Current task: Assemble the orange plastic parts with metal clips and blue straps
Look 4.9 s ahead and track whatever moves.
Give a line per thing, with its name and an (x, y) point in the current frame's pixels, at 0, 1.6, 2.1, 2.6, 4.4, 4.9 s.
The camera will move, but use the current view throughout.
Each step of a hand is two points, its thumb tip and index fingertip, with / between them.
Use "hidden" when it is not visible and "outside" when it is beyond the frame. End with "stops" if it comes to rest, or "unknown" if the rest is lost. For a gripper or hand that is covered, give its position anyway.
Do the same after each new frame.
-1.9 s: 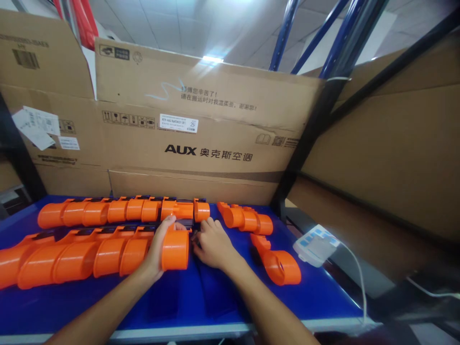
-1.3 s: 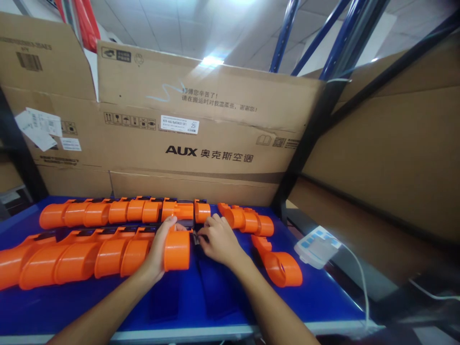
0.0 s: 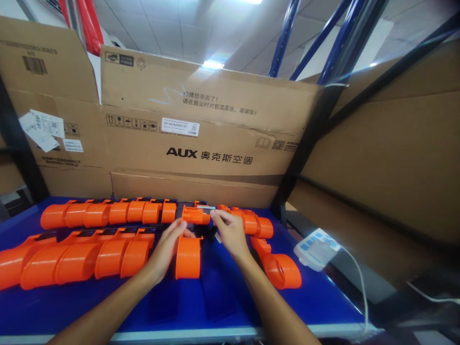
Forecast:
orange plastic ring holder: (189, 246) (173, 239) (175, 243) (182, 245) (183, 260) (180, 261)
silver metal strip: (206, 208) (179, 202) (184, 204) (186, 206) hidden hidden
black clip: (205, 233) (205, 233) (213, 231) (211, 211) (186, 219) (186, 220)
left hand: (186, 221)/(189, 232) (170, 214)/(173, 229) (175, 216)/(179, 230) (180, 219)/(183, 230) (186, 226)/(183, 226) (186, 227)/(184, 228)
right hand: (212, 211)/(208, 218) (207, 225)/(207, 226) (216, 226)/(215, 222) (217, 212)/(216, 205) (209, 241)/(208, 238) (190, 258)/(185, 248)

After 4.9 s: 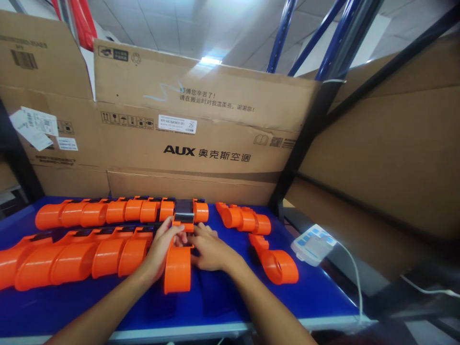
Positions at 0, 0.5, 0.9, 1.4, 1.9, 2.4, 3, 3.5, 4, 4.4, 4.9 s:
orange plastic ring holder: (178, 259) (180, 259) (182, 257) (184, 256) (184, 256) (184, 256) (184, 256) (184, 257) (185, 273) stops
short blue strap: hidden hidden (205, 217) (200, 216) (198, 218) (196, 219) (194, 224) (191, 225) (199, 231) (190, 228) (188, 229)
left hand: (184, 225)/(182, 226) (185, 225)/(182, 226) (185, 223)/(184, 222) (185, 222)/(183, 219) (185, 222)/(184, 219) (184, 221)/(182, 218) (186, 222)/(184, 219) (186, 222)/(184, 219) (193, 232)/(189, 211) (194, 233)/(196, 219) (192, 231)/(197, 220)
right hand: (188, 256)/(183, 245) (190, 256)/(184, 246) (200, 221)/(201, 209) (201, 217)/(198, 205) (199, 219)/(201, 221) (199, 222)/(201, 223) (196, 226)/(194, 230) (194, 228)/(195, 233) (204, 218)/(195, 216) (197, 224)/(202, 219) (194, 225)/(207, 227)

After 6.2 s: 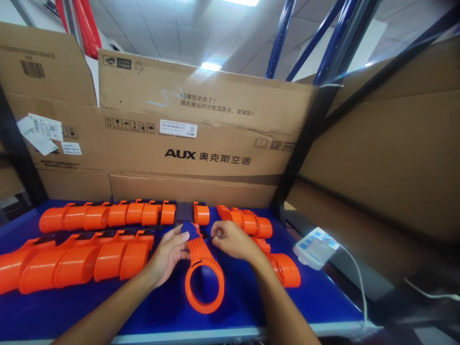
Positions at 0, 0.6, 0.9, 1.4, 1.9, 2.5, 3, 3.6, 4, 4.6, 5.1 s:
orange plastic ring holder: (201, 268) (203, 267) (199, 265) (199, 261) (198, 240) (193, 237) (179, 227) (195, 233) (191, 245) (189, 242) (226, 207)
wide blue strap: (210, 231) (208, 220) (201, 219) (199, 221) (202, 223) (199, 227) (196, 232) (200, 223) (185, 224) (181, 225) hidden
left hand: (189, 233)/(195, 227) (190, 232)/(196, 222) (183, 227)/(193, 220) (184, 230)/(190, 221) (185, 228)/(179, 212) (183, 231)/(176, 209) (185, 226)/(177, 211) (173, 223)/(175, 207) (171, 215)/(174, 217) (166, 215)/(168, 221) (173, 219)/(179, 216)
right hand: (218, 240)/(213, 239) (217, 210)/(216, 208) (207, 216)/(203, 218) (204, 220)/(201, 222) (203, 227)/(201, 212) (194, 239)/(197, 219) (194, 242)/(197, 214) (199, 233)/(199, 211) (204, 226)/(194, 218) (200, 251)/(185, 232) (225, 218)/(229, 194)

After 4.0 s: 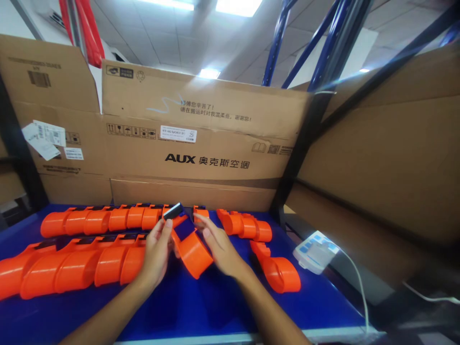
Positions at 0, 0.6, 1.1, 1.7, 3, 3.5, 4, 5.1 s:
orange plastic ring holder: (190, 248) (189, 246) (225, 211) (214, 218) stops
orange plastic ring holder: (230, 221) (230, 221) hidden hidden (189, 232) (170, 238) (173, 240) (177, 246)
silver metal strip: hidden hidden (195, 246) (195, 246) (195, 246) (195, 246) (195, 246) (205, 216)
left hand: (171, 219)/(174, 221) (166, 219)/(169, 224) (173, 222)/(179, 219) (185, 229)/(186, 225) (181, 224)/(184, 219) (166, 222)/(175, 223) (170, 223)/(177, 227) (179, 224)/(178, 233)
right hand: (204, 230)/(194, 222) (200, 255)/(185, 236) (225, 221)/(229, 197) (220, 232)/(218, 206) (192, 252)/(193, 220) (198, 250)/(192, 235) (195, 252)/(196, 245) (213, 214)/(209, 216)

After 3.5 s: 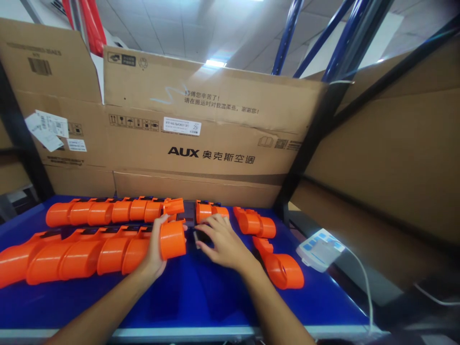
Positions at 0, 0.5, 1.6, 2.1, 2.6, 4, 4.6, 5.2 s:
orange plastic ring holder: (172, 231) (175, 234) (179, 240) (181, 242) (182, 244) (188, 259) (186, 248) (189, 255)
silver metal strip: (196, 240) (196, 240) (207, 210) (207, 210) (207, 212) (195, 217) (187, 206) (190, 212)
left hand: (168, 215)/(177, 217) (172, 216)/(179, 220) (181, 218)/(180, 227) (185, 221)/(183, 225) (185, 220)/(183, 227) (189, 223)/(193, 230) (182, 216)/(184, 232) (187, 222)/(186, 223)
right hand: (199, 243)/(194, 229) (197, 246)/(198, 238) (216, 209)/(212, 211) (213, 211)/(212, 213) (212, 213)/(211, 216) (207, 226)/(202, 224) (207, 241)/(203, 235) (211, 228)/(208, 225)

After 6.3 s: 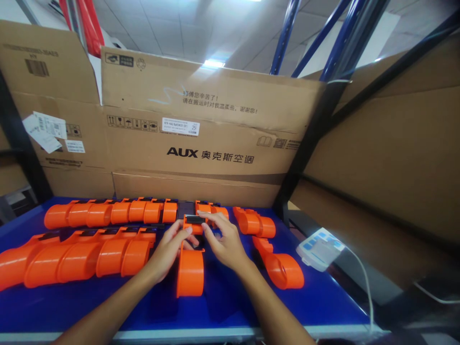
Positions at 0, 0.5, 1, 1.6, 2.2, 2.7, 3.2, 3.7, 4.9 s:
orange plastic ring holder: (191, 263) (191, 263) (182, 254) (172, 244) (174, 247) (183, 253) (184, 260) (184, 260) (183, 276)
black clip: (195, 219) (195, 220) (186, 215) (176, 209) (179, 211) (184, 214) (186, 219) (185, 219) (192, 226)
short blue strap: hidden hidden hidden hidden hidden (202, 224) (202, 223) (196, 227) (202, 235)
right hand: (205, 225)/(199, 215) (203, 226)/(198, 216) (196, 237)/(190, 225) (192, 249)/(190, 239) (188, 256)/(186, 238) (201, 224)/(198, 216) (200, 223)/(204, 222) (198, 227)/(201, 230) (206, 223)/(197, 212)

